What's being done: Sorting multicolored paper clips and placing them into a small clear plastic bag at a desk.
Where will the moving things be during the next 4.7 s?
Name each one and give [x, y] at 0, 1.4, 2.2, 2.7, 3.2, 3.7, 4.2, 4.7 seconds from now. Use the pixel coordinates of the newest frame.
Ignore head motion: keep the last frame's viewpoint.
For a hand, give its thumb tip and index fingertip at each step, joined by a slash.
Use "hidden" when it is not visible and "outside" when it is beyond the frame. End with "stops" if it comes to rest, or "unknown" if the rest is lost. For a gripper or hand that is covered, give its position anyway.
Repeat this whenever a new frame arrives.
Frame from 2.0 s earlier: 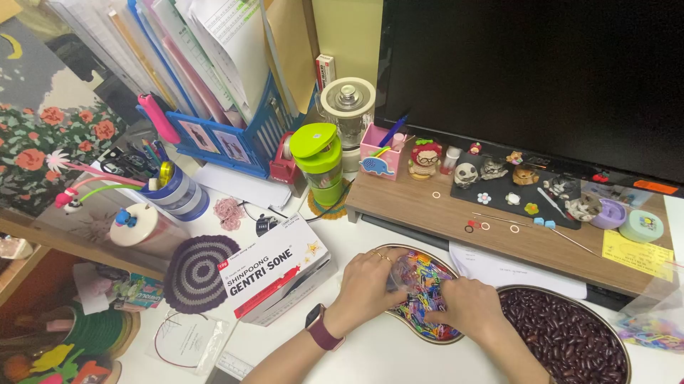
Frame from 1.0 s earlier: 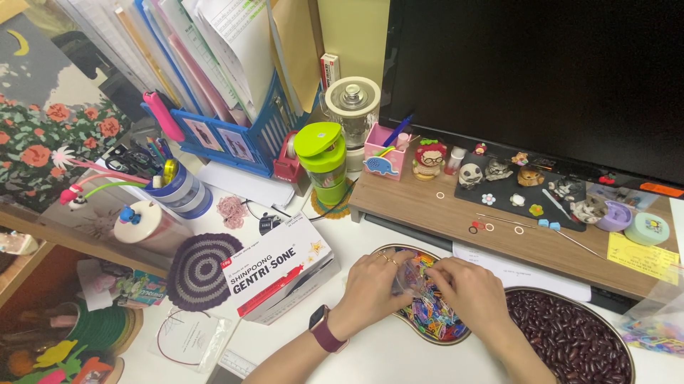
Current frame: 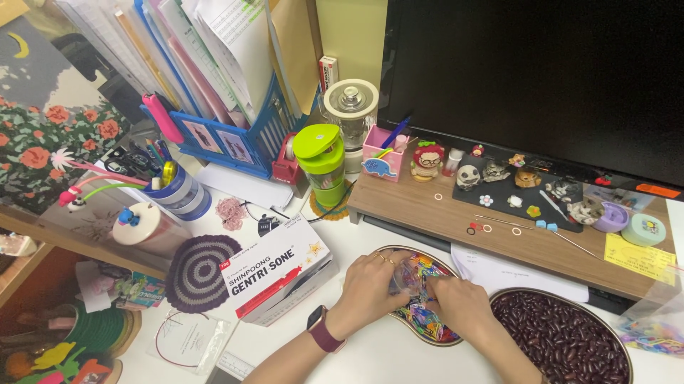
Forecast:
right hand: [431, 308]/[439, 301] [430, 298]/[435, 299] [429, 302]/[434, 279] [415, 312]/[426, 274] [429, 292]/[430, 291] [419, 284]/[421, 280] [433, 305]/[437, 299] [430, 281]/[434, 283]

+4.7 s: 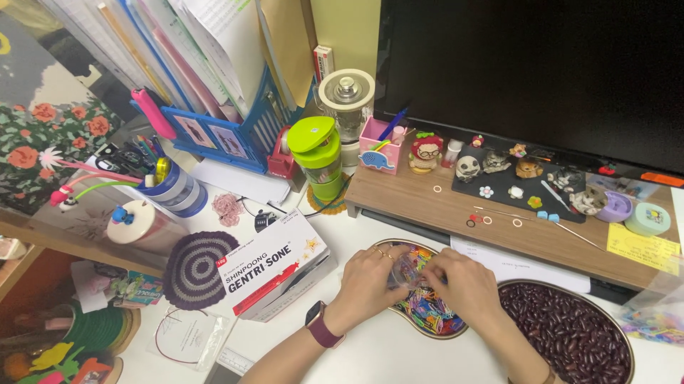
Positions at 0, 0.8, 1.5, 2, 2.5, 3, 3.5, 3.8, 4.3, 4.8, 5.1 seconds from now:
small clear plastic container: [405, 271] [379, 243] [405, 271] [397, 265] [399, 269] stops
left hand: [406, 286]/[408, 249] [403, 246]/[376, 207] [408, 294]/[410, 247] [404, 283]/[398, 239] [401, 288]/[400, 243] [408, 280]/[404, 234] [409, 280]/[406, 235] [409, 281]/[405, 236] [408, 285]/[410, 237] [406, 283]/[407, 238] [405, 284]/[405, 240]
right hand: [429, 273]/[433, 275] [440, 286]/[441, 287] [432, 269]/[431, 265] [409, 298]/[414, 288] [430, 269]/[433, 273] [425, 298]/[427, 264] [428, 280]/[428, 283] [434, 275]/[436, 280] [425, 267]/[417, 258] [433, 284]/[435, 283] [437, 272]/[440, 272]

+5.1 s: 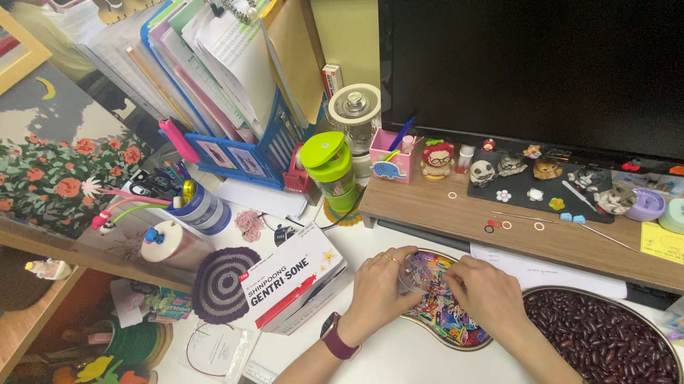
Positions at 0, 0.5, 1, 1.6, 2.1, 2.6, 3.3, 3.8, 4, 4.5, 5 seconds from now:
right hand: [452, 280]/[455, 280] [450, 291]/[461, 285] [453, 286]/[457, 286] [446, 271]/[446, 269] [449, 293]/[454, 295] [436, 280]/[433, 273] [449, 301]/[454, 299] [441, 276]/[440, 275] [433, 282]/[429, 274] [454, 308]/[461, 297] [442, 306]/[446, 283]

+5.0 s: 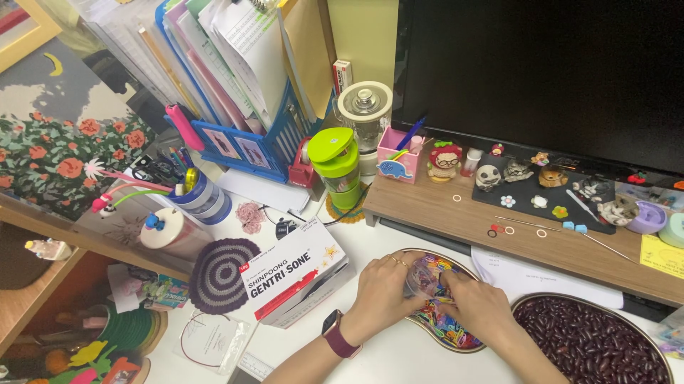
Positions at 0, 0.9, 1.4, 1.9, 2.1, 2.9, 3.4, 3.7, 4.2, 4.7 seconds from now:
right hand: [443, 307]/[449, 285] [456, 283]/[452, 279] [456, 304]/[459, 282] [459, 274]/[451, 272] [450, 279]/[443, 272] [454, 279]/[452, 275] [446, 294]/[449, 278] [445, 301]/[448, 297] [432, 292]/[432, 272] [462, 325]/[468, 305]

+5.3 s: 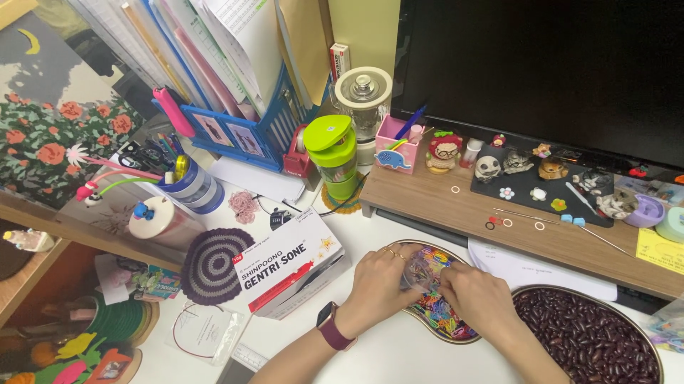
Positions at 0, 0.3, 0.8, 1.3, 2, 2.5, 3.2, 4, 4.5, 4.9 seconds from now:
right hand: [443, 290]/[453, 293] [441, 270]/[445, 271] [438, 270]/[441, 267] [446, 297]/[450, 286] [447, 283]/[460, 288] [443, 281]/[442, 274] [430, 276]/[428, 272] [442, 289]/[447, 289] [449, 278]/[454, 279] [431, 282]/[434, 279]

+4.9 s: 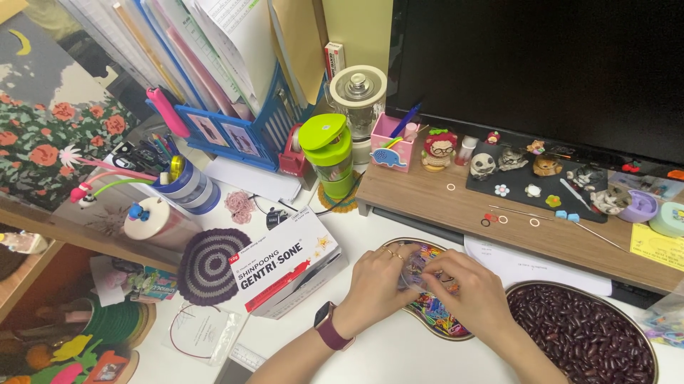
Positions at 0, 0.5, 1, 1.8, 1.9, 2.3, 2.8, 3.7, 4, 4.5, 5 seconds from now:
right hand: [429, 280]/[431, 277] [443, 297]/[447, 286] [434, 269]/[439, 269] [452, 292]/[457, 290] [453, 286]/[454, 292] [435, 270]/[434, 262] [437, 283]/[439, 280] [439, 279]/[451, 267] [445, 292]/[453, 291] [436, 269]/[437, 264] [440, 299]/[462, 274]

